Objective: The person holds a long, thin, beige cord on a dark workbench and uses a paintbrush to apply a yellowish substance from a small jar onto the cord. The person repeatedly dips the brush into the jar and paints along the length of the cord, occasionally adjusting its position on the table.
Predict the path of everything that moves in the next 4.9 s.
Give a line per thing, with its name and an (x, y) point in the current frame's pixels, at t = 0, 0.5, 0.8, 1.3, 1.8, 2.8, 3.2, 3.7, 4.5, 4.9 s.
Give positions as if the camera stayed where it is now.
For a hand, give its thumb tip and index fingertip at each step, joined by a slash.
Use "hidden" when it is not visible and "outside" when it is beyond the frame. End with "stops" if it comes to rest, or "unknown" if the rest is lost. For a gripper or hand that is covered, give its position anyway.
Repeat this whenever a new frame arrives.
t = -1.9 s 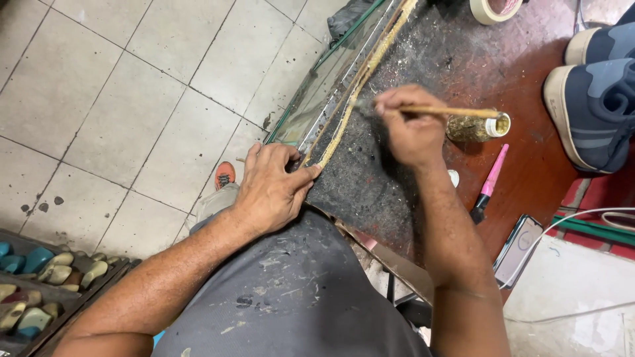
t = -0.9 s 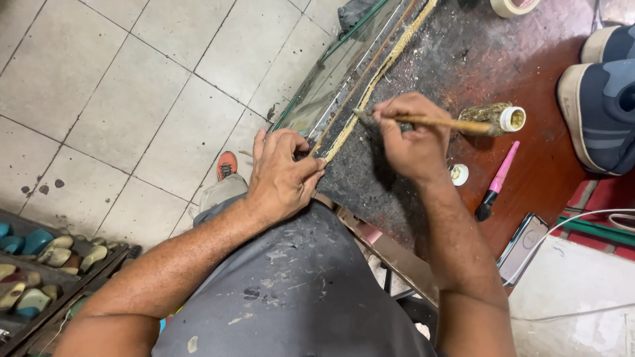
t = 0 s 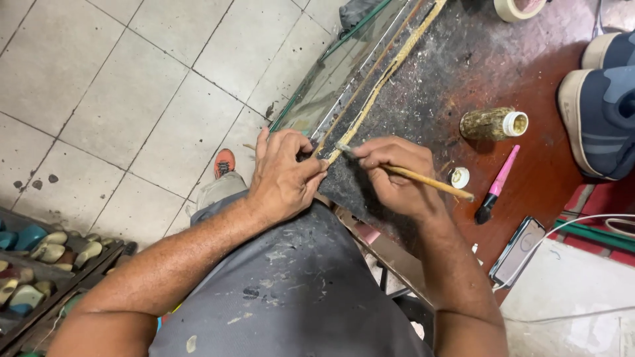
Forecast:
wooden-handled paintbrush: (405, 173) (441, 130) (451, 117) (465, 81) (462, 68) (425, 164) (384, 210) (409, 185) (441, 143) (433, 148)
left hand: (324, 170)/(321, 170) (323, 171)/(321, 169) (322, 172)/(321, 169) (324, 176)/(321, 167) (325, 176)/(319, 168) (321, 175)/(313, 173) (314, 179)/(306, 175) stops
right hand: (366, 154)/(371, 165) (397, 112)/(408, 121) (405, 97)/(420, 106) (423, 72)/(429, 74) (405, 82)/(411, 81) (364, 156)/(377, 166) (343, 183)/(349, 199) (365, 163)/(376, 174) (399, 119)/(414, 127) (394, 125)/(409, 131)

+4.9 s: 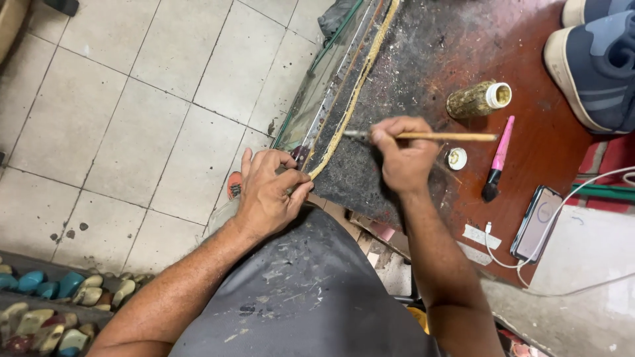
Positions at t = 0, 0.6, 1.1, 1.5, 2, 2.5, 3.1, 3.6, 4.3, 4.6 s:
long beige cord: (356, 88) (352, 98) (346, 111) (346, 115) (354, 108) (414, 79) (398, 73) (390, 71) (382, 94) (391, 84)
wooden-handled paintbrush: (420, 136) (381, 202) (359, 225) (384, 207) (424, 171) (455, 172) (478, 43) (481, 27) (604, 119) (552, 94)
left hand: (309, 183)/(305, 181) (309, 184)/(302, 184) (303, 186)/(302, 183) (303, 187)/(302, 182) (301, 196)/(306, 188) (368, 116)/(367, 110) (362, 130)/(362, 126) (375, 105)/(371, 108) (352, 158)/(348, 138) (348, 170)/(345, 150)
right hand: (378, 120)/(393, 124) (344, 180)/(356, 188) (334, 208)/(335, 215) (349, 181)/(362, 187) (388, 143)/(404, 150) (422, 148)/(430, 151) (442, 54)/(458, 53) (454, 32)/(447, 39) (570, 113)/(561, 112) (522, 98)/(526, 92)

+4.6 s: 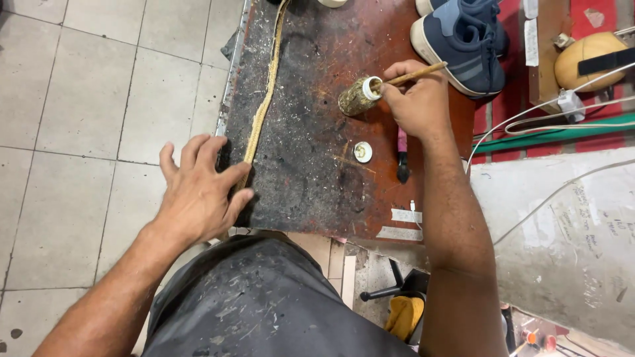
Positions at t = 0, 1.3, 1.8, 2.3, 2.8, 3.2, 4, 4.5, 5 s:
wooden-handled paintbrush: (408, 76) (333, 91) (330, 81) (322, 84) (325, 80) (326, 77) (332, 70) (335, 82) (330, 96)
left hand: (250, 192)/(245, 173) (236, 201)/(238, 182) (236, 201)/(237, 183) (238, 196)/(241, 193) stops
right hand: (387, 85)/(387, 79) (290, 96)/(301, 91) (291, 79)/(300, 80) (278, 89)/(288, 89) (281, 87)/(289, 88) (287, 72)/(295, 75) (290, 75)/(297, 77) (295, 85)/(301, 86) (289, 100)/(298, 102)

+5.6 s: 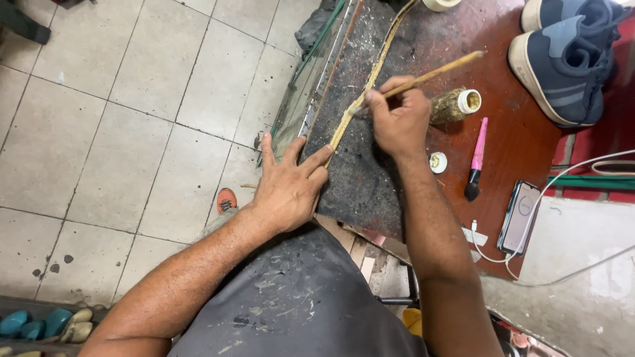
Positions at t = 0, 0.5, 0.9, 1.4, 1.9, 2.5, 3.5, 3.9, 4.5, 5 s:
long beige cord: (362, 97) (360, 98) (359, 102) (353, 104) (356, 104) (365, 99) (356, 102) (350, 106) stops
wooden-handled paintbrush: (417, 81) (403, 81) (431, 108) (421, 110) (406, 142) (525, 99) (451, 150) (418, 118) (417, 117) (409, 132)
left hand: (320, 180)/(318, 181) (317, 180)/(319, 181) (317, 180)/(318, 181) (319, 180)/(318, 181) (318, 182)/(322, 177) (327, 193)/(317, 187) (313, 193)/(313, 186) stops
right hand: (371, 88)/(380, 88) (365, 93)/(372, 94) (390, 102)/(401, 104) (377, 107)/(386, 111) (364, 141)/(375, 144) (496, 103)/(493, 97) (432, 139)/(427, 138) (368, 120)/(377, 119) (370, 115)/(377, 118) (359, 132)/(369, 135)

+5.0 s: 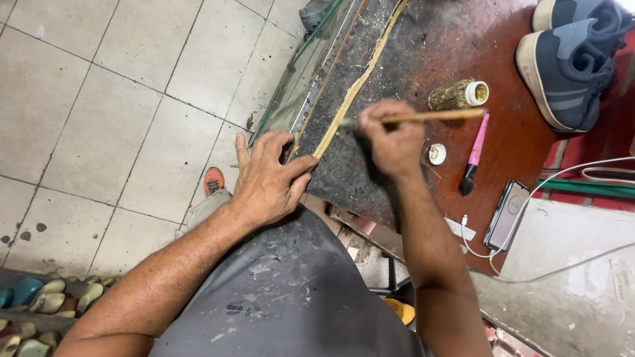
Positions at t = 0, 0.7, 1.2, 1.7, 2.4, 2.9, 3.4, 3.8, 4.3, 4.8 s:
long beige cord: (356, 85) (357, 83) (356, 87) (352, 88) (354, 91) (354, 89) (362, 82) (362, 78) (353, 88) (342, 105)
wooden-handled paintbrush: (413, 118) (433, 92) (404, 133) (391, 137) (407, 135) (413, 124) (438, 80) (424, 101) (428, 86) (398, 137)
left hand: (307, 177)/(313, 164) (306, 177)/(312, 163) (305, 177)/(313, 163) (305, 176)/(311, 165) (304, 177)/(310, 165) (305, 177)/(311, 166) (306, 177)/(311, 164) (305, 177)/(311, 164) (305, 179)/(309, 167) (311, 187)/(291, 180)
right hand: (362, 114)/(371, 118) (384, 86)/(396, 91) (352, 133)/(366, 136) (342, 135)/(353, 137) (363, 123)/(366, 129) (364, 118)/(375, 122) (398, 69)/(406, 71) (382, 87)/(392, 92) (379, 88)/(385, 89) (336, 144)/(349, 147)

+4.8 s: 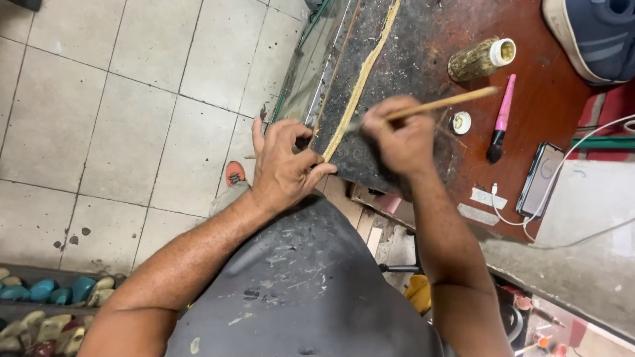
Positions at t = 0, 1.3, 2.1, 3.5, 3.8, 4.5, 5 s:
long beige cord: (360, 81) (384, 61) (357, 98) (355, 99) (351, 103) stops
wooden-handled paintbrush: (422, 108) (602, 47) (426, 166) (423, 138) (397, 189) (393, 200) (420, 150)
left hand: (336, 168)/(316, 163) (325, 179)/(325, 161) (314, 177)/(311, 154) (314, 177)/(311, 154) (311, 183)/(309, 153) stops
right hand: (358, 122)/(371, 123) (562, 46)/(573, 43) (376, 171)/(389, 164) (367, 134)/(379, 140) (350, 176)/(363, 181) (352, 180)/(360, 187) (370, 140)/(392, 146)

